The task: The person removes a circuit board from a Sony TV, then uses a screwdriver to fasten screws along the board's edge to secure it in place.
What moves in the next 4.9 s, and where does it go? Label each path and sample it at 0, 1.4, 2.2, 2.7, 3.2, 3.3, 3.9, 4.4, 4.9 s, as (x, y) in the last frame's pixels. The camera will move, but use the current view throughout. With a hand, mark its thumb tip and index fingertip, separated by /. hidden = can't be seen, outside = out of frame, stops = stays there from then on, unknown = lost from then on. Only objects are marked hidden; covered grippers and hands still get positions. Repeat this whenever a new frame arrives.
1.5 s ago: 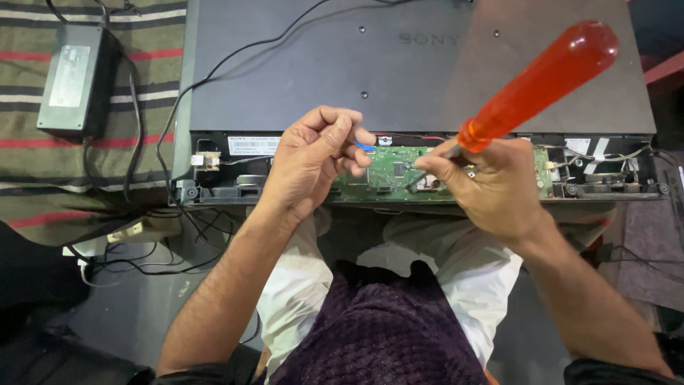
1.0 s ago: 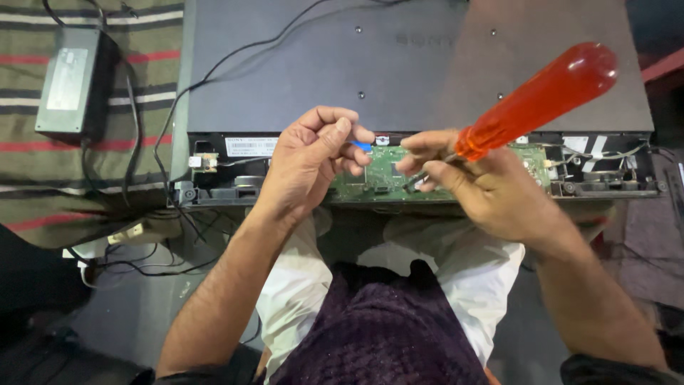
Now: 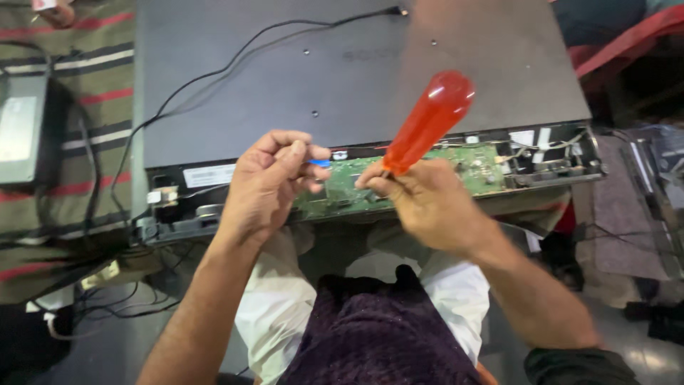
screwdriver with translucent orange handle: (411, 142) (652, 133) (589, 63) (582, 63) (557, 61) (563, 57) (540, 55) (520, 53) (514, 48)
left hand: (296, 144)/(306, 139) (425, 135)/(433, 157) (436, 141)/(441, 140) (450, 143)/(456, 138) (466, 142)/(466, 140) (471, 143)/(473, 138) (473, 139)/(471, 137) (508, 179)/(522, 166) (528, 170)/(537, 167)
right hand: (371, 184)/(359, 183) (529, 138)/(517, 137) (508, 102)/(500, 108) (503, 104)/(497, 109) (494, 107)/(497, 112) (501, 104)/(499, 108) (499, 90)/(495, 100) (481, 98)/(479, 101) (478, 96)/(471, 106)

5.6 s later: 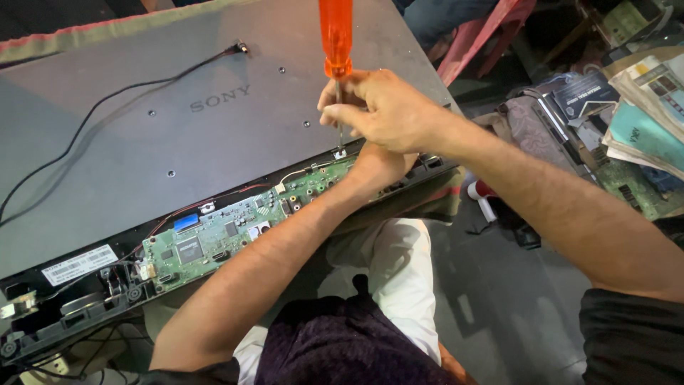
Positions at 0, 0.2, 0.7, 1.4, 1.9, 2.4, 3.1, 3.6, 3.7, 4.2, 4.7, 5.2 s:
screwdriver with translucent orange handle: (338, 53) (338, 57) (358, 67) (373, 60) (384, 64) (387, 62) (405, 65) (408, 63) (448, 59) (438, 66) stops
left hand: (417, 138)/(419, 128) (415, 140)/(416, 137) (431, 153)/(433, 138) (311, 149)/(312, 156) (259, 117)/(263, 120) (280, 132)/(286, 127) (288, 126)/(294, 134) (297, 127)/(304, 141) (299, 128)/(307, 142) (308, 130)/(313, 144) (310, 129)/(314, 145) (309, 126)/(325, 144)
right hand: (329, 114)/(331, 117) (329, 112)/(335, 108) (339, 119)/(337, 119) (347, 117)/(343, 120) (347, 115)/(342, 120) (352, 113)/(348, 115) (358, 111)/(359, 118) (358, 113)/(357, 121) (359, 102)/(357, 108) (344, 103)/(340, 105) (348, 103)/(342, 103) (348, 107)/(344, 107)

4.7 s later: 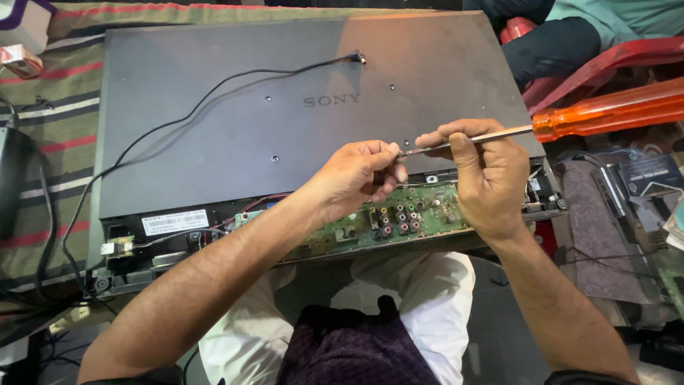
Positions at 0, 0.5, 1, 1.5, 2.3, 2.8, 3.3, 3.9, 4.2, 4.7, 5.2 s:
screwdriver with translucent orange handle: (564, 122) (562, 119) (506, 116) (490, 121) (479, 120) (470, 123) (473, 119) (481, 117) (469, 116) (463, 120) (463, 119)
left hand: (394, 146)/(394, 162) (394, 143)/(403, 164) (398, 166)/(395, 170) (401, 166)/(399, 172) (435, 170)/(438, 155) (454, 160)/(447, 155) (457, 158)/(457, 148) (461, 154)/(455, 148) (456, 152)/(449, 146) (455, 156)/(455, 146) (451, 153)/(450, 147)
right hand: (455, 134)/(446, 132) (454, 138)/(446, 136) (435, 158)/(431, 159) (426, 163)/(426, 165) (428, 168)/(426, 167) (428, 173)/(426, 170) (432, 174)/(431, 173) (435, 178)/(429, 174) (429, 174)/(425, 174) (428, 174)/(428, 172) (423, 172)/(424, 173)

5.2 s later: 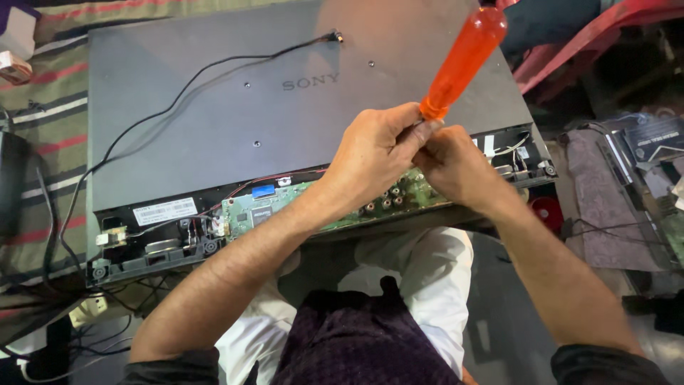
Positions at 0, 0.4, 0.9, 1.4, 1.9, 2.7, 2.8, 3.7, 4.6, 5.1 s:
screwdriver with translucent orange handle: (446, 91) (441, 87) (450, 82) (594, 60) (612, 77) (602, 89) (601, 91) (531, 84) (502, 77) (521, 77)
left hand: (433, 125)/(433, 120) (405, 107)/(414, 112) (335, 115)/(344, 98) (370, 127)/(376, 131) (406, 138)/(415, 147) (409, 134)/(418, 153) (407, 132)/(421, 148) (417, 154)/(413, 152) (420, 156)/(421, 142) (437, 169)/(433, 157)
right hand: (412, 149)/(413, 150) (402, 152)/(404, 153) (404, 142)/(397, 144) (458, 104)/(452, 104) (479, 114)/(472, 112) (472, 125)/(462, 126) (474, 125)/(464, 128) (457, 131)/(454, 132) (449, 130)/(450, 129) (454, 124)/(458, 127)

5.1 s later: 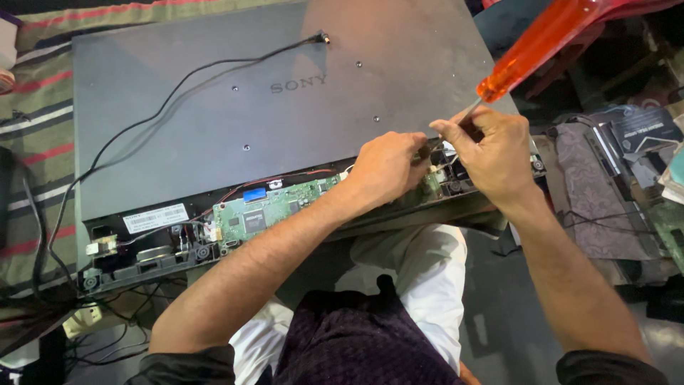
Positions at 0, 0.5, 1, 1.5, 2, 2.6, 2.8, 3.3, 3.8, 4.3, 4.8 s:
screwdriver with translucent orange handle: (507, 74) (505, 81) (505, 84) (500, 78) (509, 85) (503, 78) (501, 78) (505, 83) (506, 77) (513, 76) (592, 76)
left hand: (428, 166)/(423, 154) (428, 156)/(423, 145) (408, 133)/(422, 124) (414, 115)/(415, 121) (410, 116)/(416, 117) (410, 113)/(414, 115) (408, 113)/(413, 114) (407, 114)/(411, 115) (409, 115)/(414, 119) stops
right hand: (443, 122)/(446, 124) (444, 125)/(437, 126) (443, 120)/(439, 125) (447, 120)/(443, 120) (445, 123)/(439, 122) (448, 117)/(438, 115) (448, 112)/(447, 114) (443, 122)/(434, 123) (446, 123)/(439, 125) (450, 119)/(443, 121) (490, 102)/(485, 109)

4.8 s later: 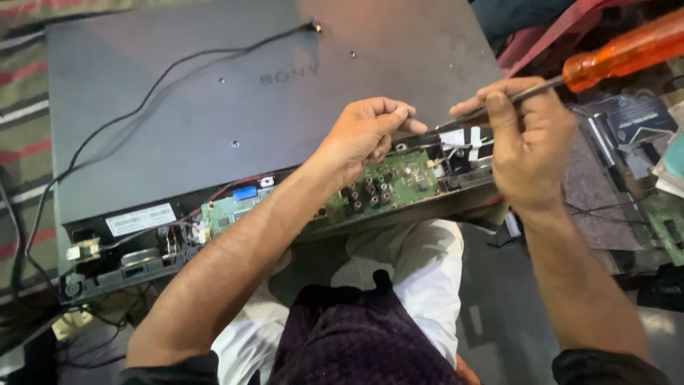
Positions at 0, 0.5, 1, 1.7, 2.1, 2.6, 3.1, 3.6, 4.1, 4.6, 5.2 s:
screwdriver with translucent orange handle: (596, 65) (600, 71) (580, 94) (560, 123) (554, 130) (557, 130) (548, 124) (552, 126) stops
left hand: (403, 109)/(409, 117) (409, 111)/(415, 123) (412, 116)/(423, 132) (386, 120)/(400, 100) (384, 122)/(399, 97) (396, 104)/(410, 102) (396, 86)/(395, 93) (364, 78)/(370, 84) (365, 97)/(371, 102) (360, 103)/(369, 106) (359, 116)/(366, 121)
right hand: (490, 93)/(484, 101) (495, 87)/(487, 94) (482, 105)/(474, 112) (475, 157)/(466, 164) (470, 162)/(468, 165) (472, 165)/(461, 168) (472, 159)/(464, 159) (472, 159)/(461, 159) (482, 160)/(473, 158) (478, 162)/(467, 161) (479, 165)/(466, 164)

